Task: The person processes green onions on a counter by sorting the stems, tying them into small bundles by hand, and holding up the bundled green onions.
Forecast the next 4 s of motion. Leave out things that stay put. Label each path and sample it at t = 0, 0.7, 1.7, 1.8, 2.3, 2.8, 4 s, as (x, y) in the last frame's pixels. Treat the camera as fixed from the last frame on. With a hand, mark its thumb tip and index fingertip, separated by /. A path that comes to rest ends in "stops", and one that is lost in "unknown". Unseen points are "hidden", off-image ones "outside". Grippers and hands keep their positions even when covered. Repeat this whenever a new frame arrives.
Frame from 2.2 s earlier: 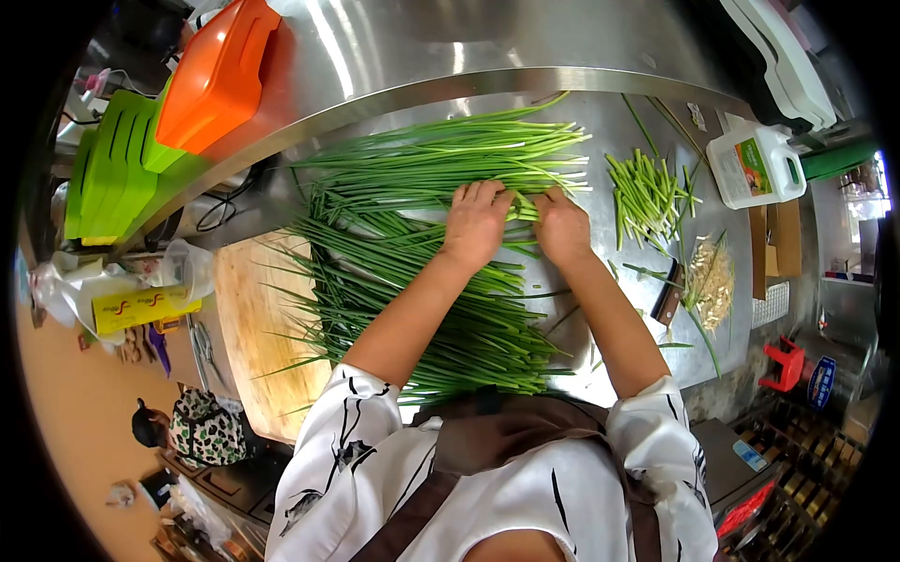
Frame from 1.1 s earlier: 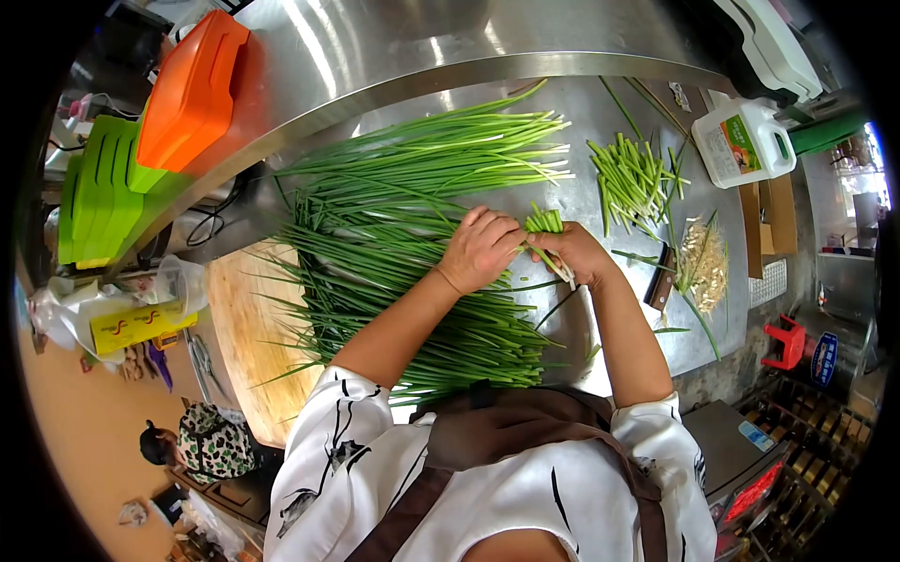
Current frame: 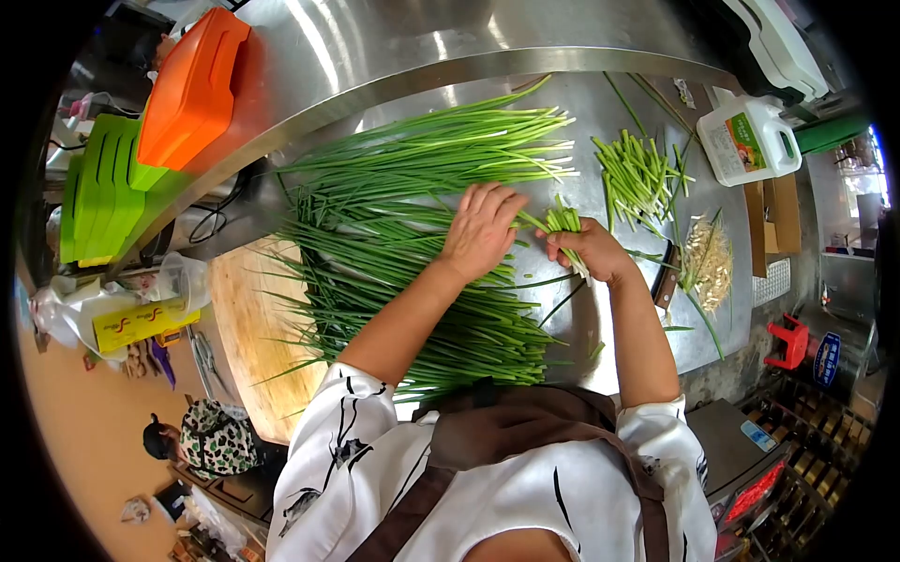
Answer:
bunch of green onion leaves: (415, 228) (415, 226) (406, 220) (406, 219) (398, 221) (407, 250) (415, 353)
handful of green onion stems: (567, 235) (554, 194) (534, 215) (530, 218) (528, 211) (633, 179) hidden
left hand: (513, 227)/(517, 210) (512, 214)/(509, 207) (496, 221)/(499, 208) (502, 221)/(505, 206) (486, 196)/(485, 186) (464, 266)/(456, 216) (457, 379)/(497, 336)
right hand: (550, 239)/(541, 237) (540, 200)/(546, 189) (534, 216)/(529, 204) (534, 219)/(533, 214) (519, 222)/(528, 224) (625, 195)/(650, 161) (539, 225)/(543, 166)

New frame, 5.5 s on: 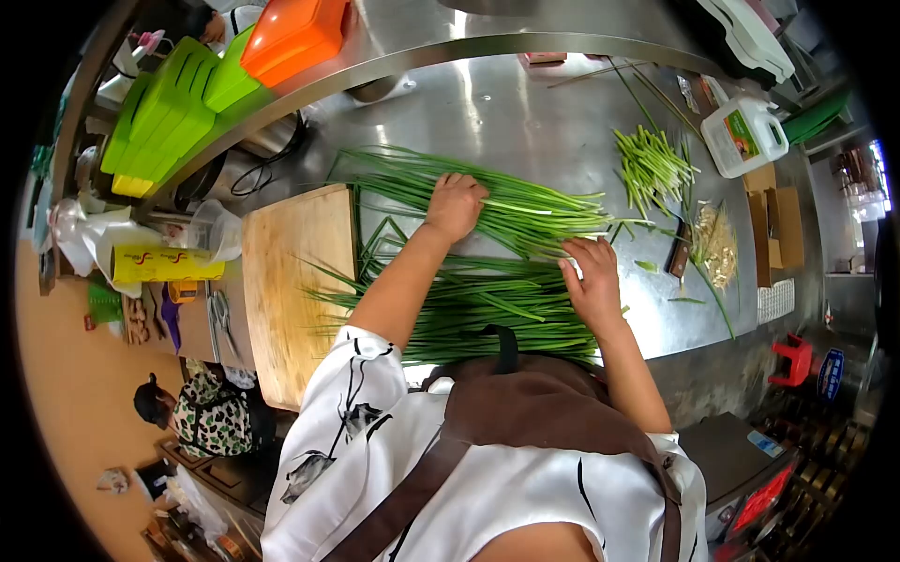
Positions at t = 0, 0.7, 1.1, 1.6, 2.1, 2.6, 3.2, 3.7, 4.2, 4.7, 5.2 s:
bunch of whole green onions: (485, 204) (483, 202) (482, 196) (479, 198) (477, 200) (482, 198) (483, 200) (482, 207) (479, 202) (469, 202) (467, 209)
handful of green onion stems: hidden hidden hidden hidden hidden hidden hidden hidden hidden (569, 161) (565, 194)
left hand: (478, 200)/(485, 194) (475, 203)/(477, 200) (474, 204)/(480, 197) (487, 214)/(494, 205) (459, 204)/(463, 198) (533, 292)/(542, 273) (537, 223)/(538, 219) (509, 186)/(512, 179) (545, 186)/(548, 181) (552, 168)/(551, 164) (534, 174)/(540, 167)
right hand: (564, 263)/(567, 247) (537, 257)/(538, 244) (514, 220)/(513, 209) (520, 223)/(520, 221) (541, 264)/(545, 264) (570, 202)/(573, 200) (561, 226)/(567, 229) (579, 197)/(586, 193) (565, 188)/(574, 189) (561, 165)/(564, 173) (561, 203)/(567, 196)

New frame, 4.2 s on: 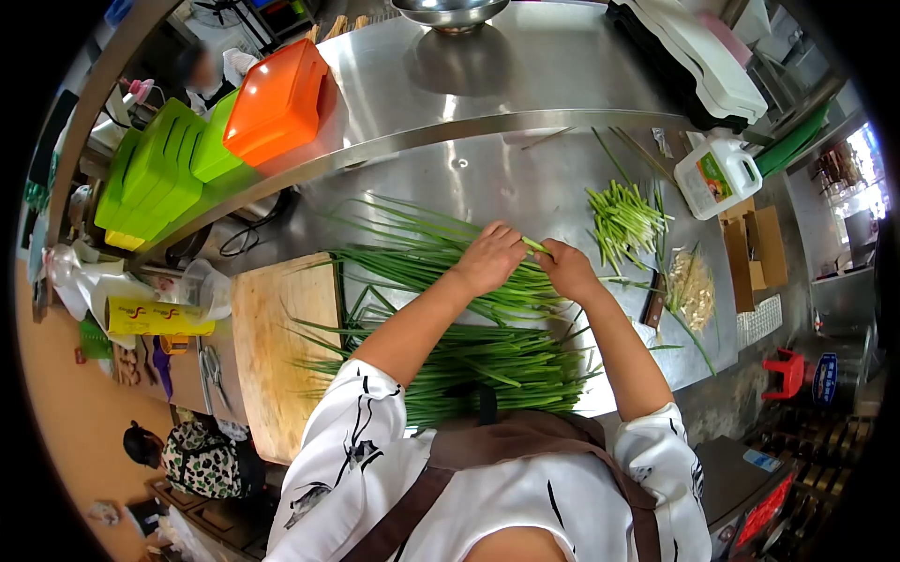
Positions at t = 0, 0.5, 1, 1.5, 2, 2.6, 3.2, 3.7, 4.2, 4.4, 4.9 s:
handful of green onion stems: hidden (541, 230) (539, 258) (536, 254) (555, 260) (543, 261) (572, 246) (548, 267) (543, 260) (542, 260) (527, 261)
left hand: (518, 256)/(520, 251) (524, 239)/(523, 235) (507, 244)/(513, 235) (507, 262)/(514, 253) (481, 216)/(483, 210) (511, 271)/(519, 265) (480, 231)/(482, 222) (500, 270)/(509, 262) (514, 268)/(518, 261) (517, 267)/(515, 262) (510, 266)/(517, 245)
right hand: (538, 256)/(547, 256) (533, 235)/(536, 242) (535, 267)/(541, 259) (539, 258)/(540, 251) (549, 271)/(554, 264) (542, 269)/(546, 264) (560, 256)/(563, 259) (550, 275)/(551, 268) (541, 269)/(549, 264) (541, 269)/(548, 265) (523, 267)/(528, 261)

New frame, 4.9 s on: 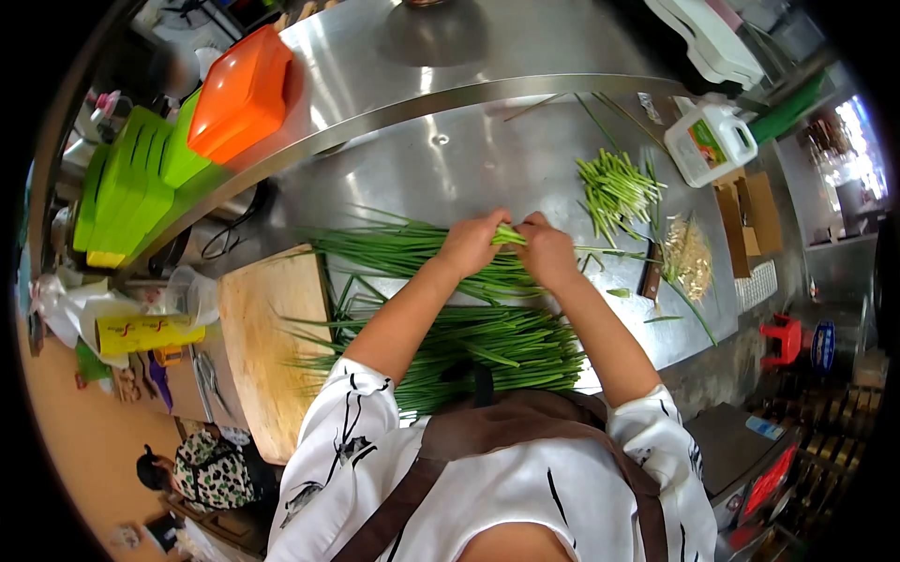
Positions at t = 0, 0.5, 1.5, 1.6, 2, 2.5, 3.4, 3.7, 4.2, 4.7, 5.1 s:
handful of green onion stems: (517, 237) (609, 210) hidden hidden hidden hidden hidden hidden hidden hidden hidden
handful of green onion stems: hidden hidden (527, 239) (545, 229) (513, 242) (505, 258) (553, 210) (531, 255) (521, 245) (523, 261) (537, 249)
left hand: (499, 244)/(506, 221) (483, 241)/(489, 227) (468, 225)/(475, 217) (457, 217)/(463, 207) (486, 255)/(488, 244) (474, 225)/(471, 223) (488, 226)/(488, 215) (503, 259)/(513, 246) (505, 252)/(508, 237) (502, 267)/(504, 255) (503, 261)/(502, 249)
right hand: (513, 243)/(518, 237) (607, 228)/(611, 214) (517, 253)/(519, 255) (528, 246)/(529, 243) (526, 248)/(522, 244) (500, 264)/(508, 264) (535, 216)/(541, 220) (541, 257)/(535, 255) (527, 250)/(533, 246) (536, 258)/(532, 257) (548, 251)/(542, 243)

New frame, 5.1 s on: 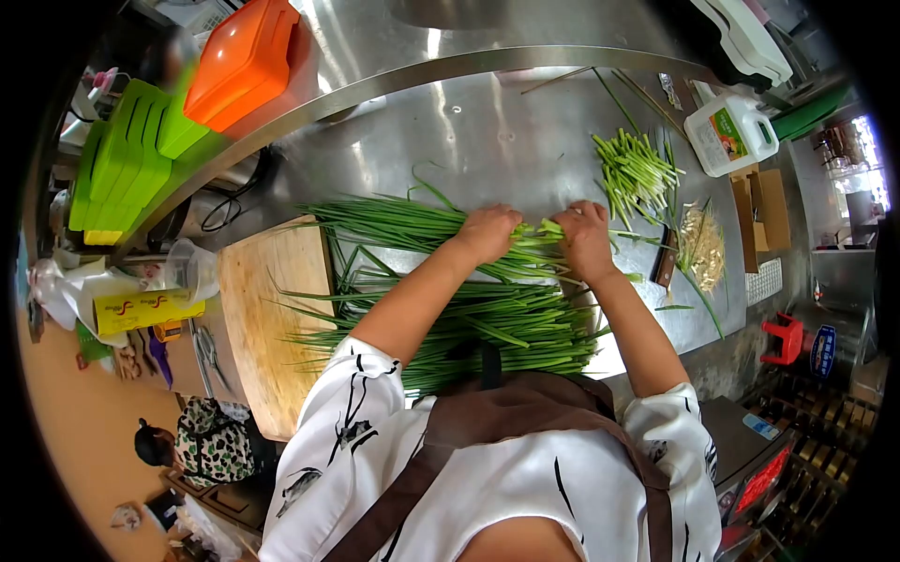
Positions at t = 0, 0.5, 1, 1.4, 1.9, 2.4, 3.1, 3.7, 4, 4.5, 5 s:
handful of green onion stems: (553, 228) (531, 226) (648, 170) (678, 147) (561, 249) (580, 192) (534, 239) (559, 215) (536, 262) (534, 224) (514, 260)
single long green onion: hidden hidden (558, 209) (590, 163) (511, 180) stops
left hand: (516, 237)/(515, 224) (504, 238)/(510, 223) (487, 245)/(505, 228) (485, 249)/(505, 229) (514, 250)/(530, 234) (511, 221)/(515, 208) (501, 250)/(507, 241) (504, 243)/(501, 229) (511, 262)/(518, 248) (505, 237)/(509, 224) (495, 270)/(503, 250)
right hand: (564, 230)/(558, 221) (533, 245)/(541, 236) (636, 175)/(646, 180) (656, 151)/(658, 149) (569, 252)/(564, 246) (562, 205)/(570, 211) (540, 254)/(540, 244) (550, 225)/(559, 221) (549, 270)/(545, 262) (531, 232)/(540, 233) (531, 265)/(527, 258)

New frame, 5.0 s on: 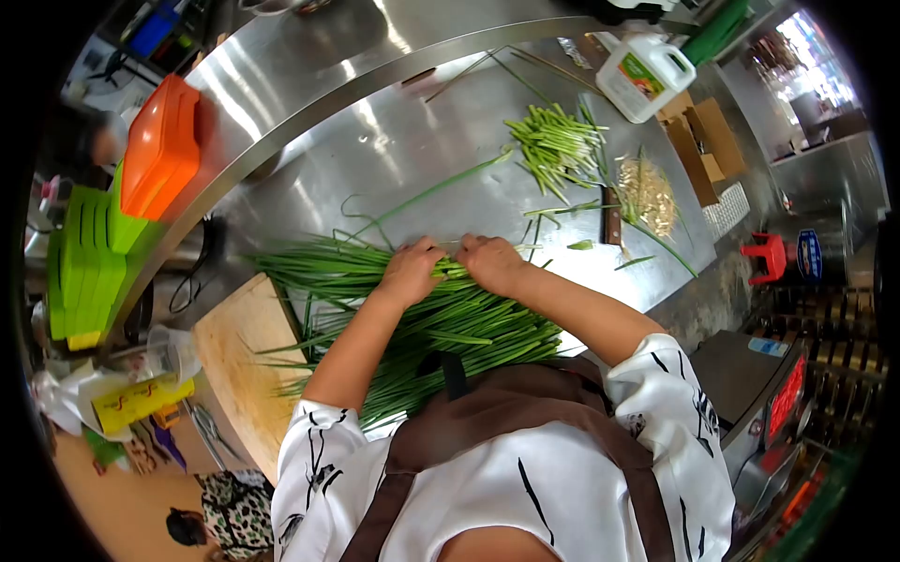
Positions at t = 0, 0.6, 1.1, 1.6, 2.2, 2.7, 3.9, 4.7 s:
bunch of whole green onions: (366, 270) (361, 268) (350, 261) (353, 267) (350, 274) (344, 278) (357, 278) (364, 272)
handful of green onion stems: (456, 264) (449, 261) (448, 243) (469, 268) (455, 254) (463, 264) (469, 260) (478, 264)
left hand: (440, 278)/(443, 257) (432, 272)/(435, 252) (434, 255)/(432, 245) (439, 266)/(433, 258) (429, 246)/(420, 239) (425, 276)/(423, 260) (448, 268)/(444, 250) (454, 271)/(448, 258)
right hand: (473, 264)/(468, 258) (466, 258)/(461, 254) (445, 257)/(456, 251) (476, 277)/(478, 263) (461, 268)/(469, 262) (476, 265)/(467, 258) (476, 270)/(478, 256) (484, 272)/(485, 258)

